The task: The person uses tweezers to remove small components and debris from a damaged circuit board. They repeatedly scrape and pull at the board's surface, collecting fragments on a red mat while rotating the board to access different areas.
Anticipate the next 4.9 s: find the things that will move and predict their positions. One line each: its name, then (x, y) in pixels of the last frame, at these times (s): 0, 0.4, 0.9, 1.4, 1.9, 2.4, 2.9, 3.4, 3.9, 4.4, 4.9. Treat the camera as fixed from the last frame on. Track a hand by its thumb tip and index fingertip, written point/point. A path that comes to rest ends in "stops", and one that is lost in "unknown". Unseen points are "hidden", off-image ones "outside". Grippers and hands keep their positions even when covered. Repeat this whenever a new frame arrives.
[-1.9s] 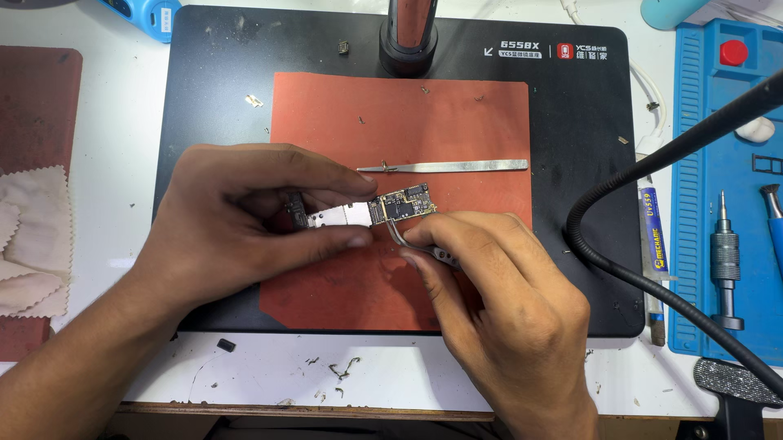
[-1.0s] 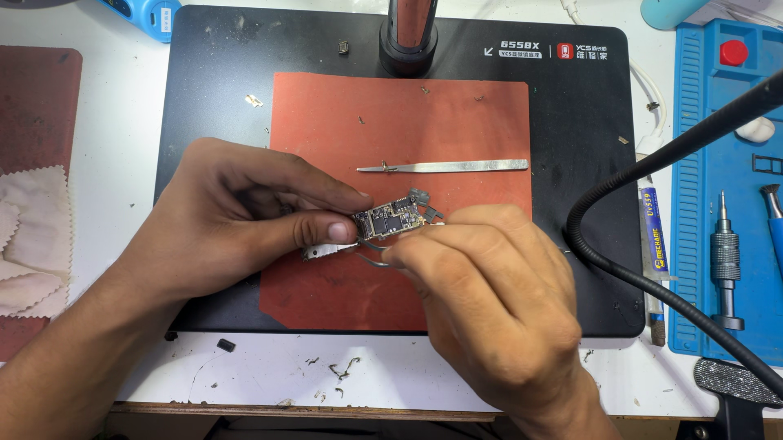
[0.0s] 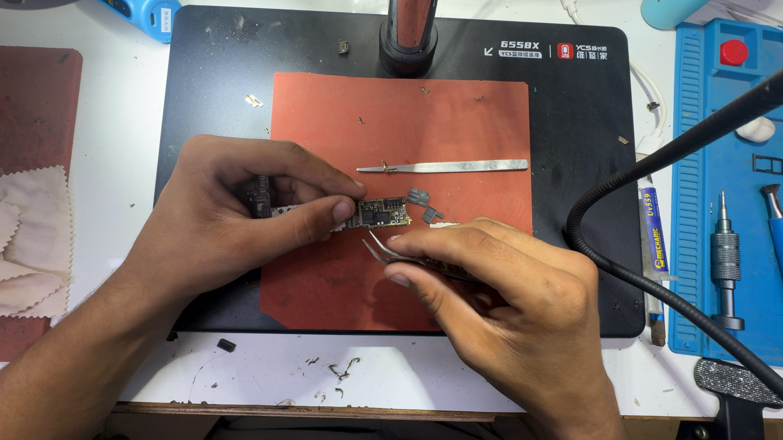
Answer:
phone circuit board: (355, 215) (357, 218) (361, 220) (345, 226) (344, 237) (354, 221) (358, 221) (368, 216) (370, 214) (369, 209) (359, 214)
curved tweezers with perforated handle: (422, 260) (389, 250) (380, 248) (374, 254) (368, 282) (394, 255) (401, 256) (413, 252) (428, 250) (404, 242) (385, 259)
left hand: (341, 215)/(348, 199) (344, 218)/(350, 201) (349, 222)/(356, 208) (341, 210)/(352, 209) (343, 213)/(352, 225) (349, 209)/(360, 201) (352, 213)/(362, 203) (355, 220)/(362, 203) (358, 227)/(374, 197) (354, 230)/(367, 193) (335, 215)/(356, 200)
right hand: (395, 270)/(402, 241) (390, 262)/(390, 236) (391, 257)/(392, 237) (380, 258)/(388, 244) (362, 266)/(390, 272) (389, 258)/(400, 239) (387, 263)/(401, 244) (395, 253)/(406, 238) (407, 253)/(413, 234) (408, 246)/(422, 236) (387, 242)/(403, 250)

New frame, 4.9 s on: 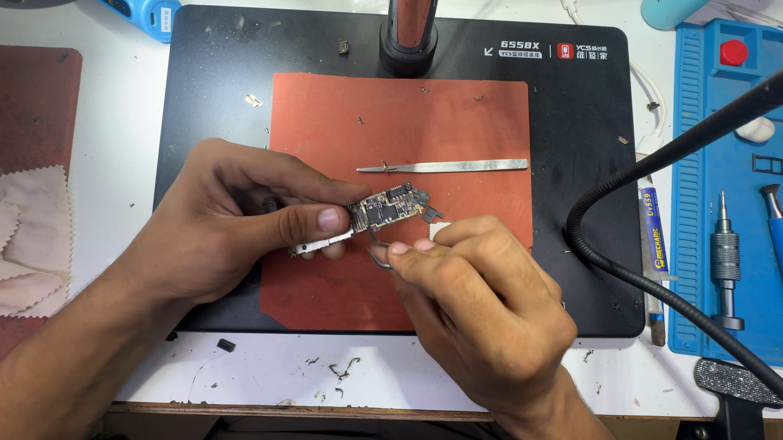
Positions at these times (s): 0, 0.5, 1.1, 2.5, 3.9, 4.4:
phone circuit board: (360, 218) (368, 211) (368, 207) (368, 211) (355, 222) (339, 169)
curved tweezers with perforated handle: (385, 263) (428, 253) (438, 258) (438, 250) (381, 269) (407, 224)
left hand: (336, 219)/(356, 203) (352, 230)/(365, 195) (351, 226)/(361, 194) (350, 231)/(362, 202) (325, 222)/(346, 206) (333, 194)/(338, 146)
right hand: (387, 246)/(404, 254) (400, 242)/(416, 235) (403, 249)/(420, 243) (399, 246)/(421, 236) (383, 236)/(407, 263) (416, 240)/(425, 215)

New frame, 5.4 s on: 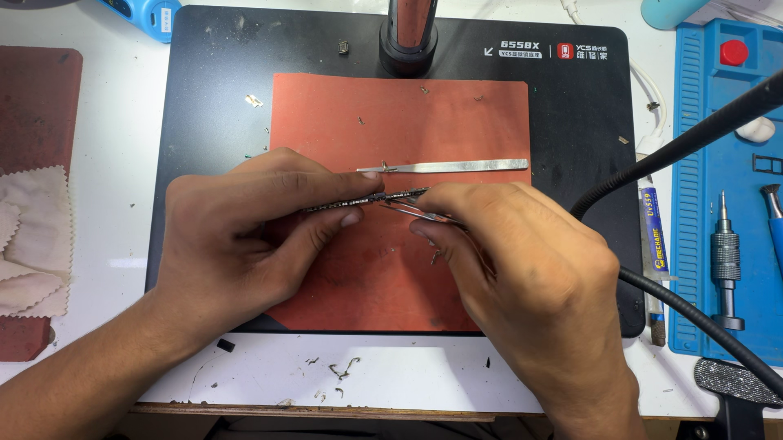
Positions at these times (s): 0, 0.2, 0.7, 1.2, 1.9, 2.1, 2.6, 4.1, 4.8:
phone circuit board: (355, 202) (349, 201) (349, 196) (352, 211) (345, 211) (346, 214) (340, 204) (341, 216) (343, 202)
curved tweezers with perforated handle: (438, 219) (451, 227) (418, 212) (398, 232) (431, 240) (422, 242) (426, 249) (411, 236) (440, 235)
left hand: (344, 213)/(365, 182) (347, 216)/(359, 182) (344, 211)/(351, 181) (338, 227)/(346, 193) (317, 215)/(330, 190) (323, 215)/(337, 194) (325, 206)/(336, 190) (318, 206)/(313, 188) (323, 189)/(320, 170)
right hand: (422, 220)/(429, 197) (419, 233)/(438, 212) (409, 223)/(431, 207) (404, 236)/(421, 237) (407, 254)/(424, 227) (410, 255)/(436, 221) (398, 261)/(420, 230) (398, 247)/(421, 235) (412, 247)/(439, 232)

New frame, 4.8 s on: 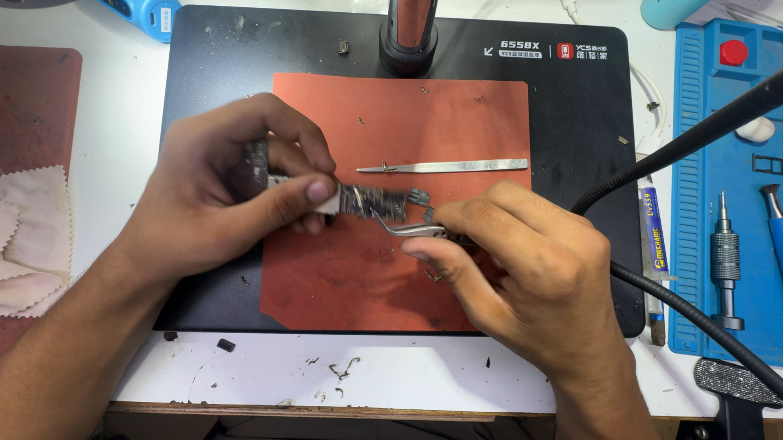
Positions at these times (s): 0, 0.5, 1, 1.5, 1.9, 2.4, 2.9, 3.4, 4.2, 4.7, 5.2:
phone circuit board: (341, 198) (347, 181) (347, 190) (344, 196) (327, 250) (327, 288) (336, 193) (341, 190) (338, 204) (347, 244) (338, 267)
curved tweezers with perforated handle: (438, 231) (424, 197) (406, 193) (377, 217) (347, 301) (341, 350) (404, 205) (419, 180) (383, 232) (372, 272) (359, 309)
left hand: (321, 184)/(318, 166) (328, 192)/(339, 160) (339, 206)/(345, 167) (324, 195)/(332, 179) (306, 223)/(310, 223) (308, 240)/(312, 248) (315, 203)/(319, 170) (327, 203)/(334, 155) (329, 209)/(335, 191) (318, 221)/(336, 220) (330, 242)/(329, 238)
right hand: (410, 243)/(437, 228) (408, 206)/(424, 173) (398, 199)/(420, 211) (395, 233)/(398, 280) (374, 311)/(377, 352) (383, 349)/(389, 388) (431, 211)/(402, 254) (407, 189)/(429, 163) (390, 250)/(384, 281) (406, 271)/(415, 340) (389, 297)/(407, 367)

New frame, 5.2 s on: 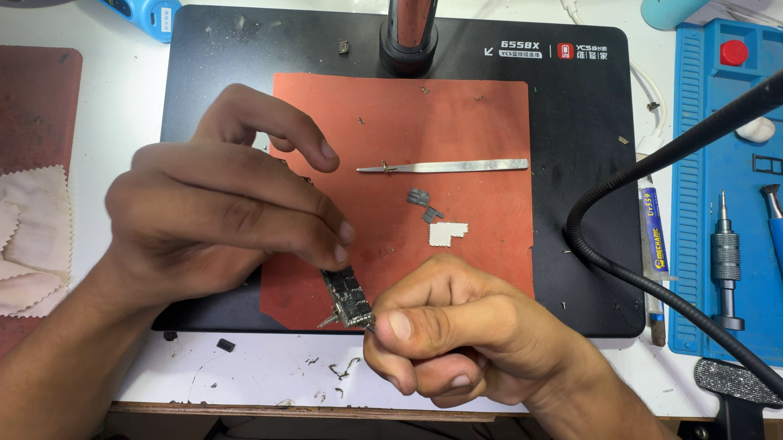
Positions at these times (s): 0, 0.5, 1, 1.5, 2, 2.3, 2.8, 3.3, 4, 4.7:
phone circuit board: (340, 281) (339, 184) (278, 238) (330, 210) (338, 199) (341, 200) (338, 207) (334, 193) stops
curved tweezers with perforated handle: (361, 323) (383, 268) (392, 240) (426, 211) (428, 204) (426, 206) (427, 210) (470, 207) (433, 216) (460, 219)
short curled metal fragment: hidden hidden hidden hidden hidden hidden hidden (449, 181) (413, 201) (419, 168)
left hand: (332, 255)/(331, 252) (280, 217)/(290, 142) (292, 232)/(269, 218) (321, 243)/(303, 202) (320, 211)/(300, 197) (320, 210)/(296, 196) (333, 221)/(300, 206) (317, 192)/(280, 181) (315, 203)/(284, 185) (313, 199)/(291, 178)
right hand: (391, 311)/(410, 383) (378, 279)/(385, 259) (396, 251)/(396, 244) (431, 222)/(443, 208) (437, 214)/(447, 195) (430, 218)/(445, 196) (423, 219)/(435, 201) (462, 214)/(453, 207) (447, 212)/(446, 217) (447, 229)/(443, 190)

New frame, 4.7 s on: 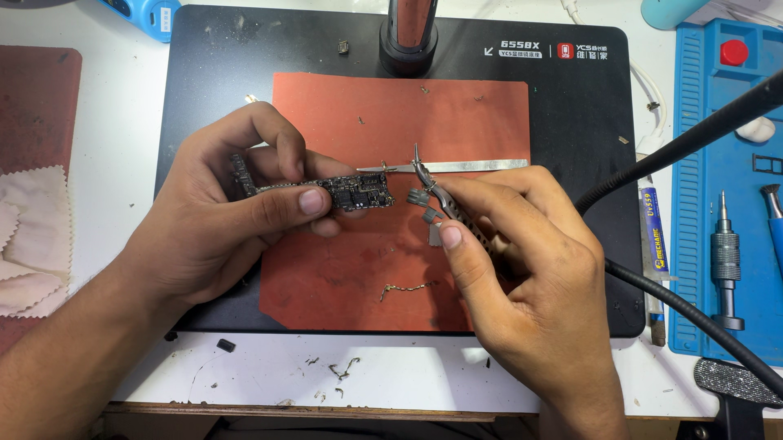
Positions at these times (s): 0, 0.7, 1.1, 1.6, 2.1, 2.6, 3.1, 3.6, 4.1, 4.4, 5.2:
phone circuit board: (330, 192) (306, 218) (312, 223) (316, 233) (316, 233) (316, 233) (316, 233) (316, 233) (316, 233) (316, 233) (326, 234)
curved tweezers with perforated handle: (458, 214) (428, 242) (434, 247) (397, 247) (396, 243) (398, 233) (379, 233) (404, 247) (399, 285) (411, 286) (431, 253)
short curled metal fragment: (417, 164) (363, 202) (358, 210) (348, 226) (344, 222) (341, 209) (337, 211) (334, 214) (319, 181) (341, 187) (342, 219)
left hand: (311, 195)/(289, 173) (350, 217)/(341, 195) (359, 231)/(352, 191) (340, 230)/(331, 214) (351, 235)/(330, 219) (333, 240)/(332, 222) (325, 223)/(320, 211) (330, 225)/(318, 210) (286, 182)/(288, 172) (313, 196)/(314, 186) (332, 257)/(360, 205)
right hand: (445, 224)/(441, 186) (416, 252)/(411, 217) (413, 253)/(412, 216) (415, 260)/(402, 239) (409, 256)/(405, 229) (389, 236)/(407, 215) (386, 248)/(401, 228) (382, 256)/(391, 216) (366, 298)/(381, 257) (377, 299)/(398, 260) (394, 258)/(401, 217)

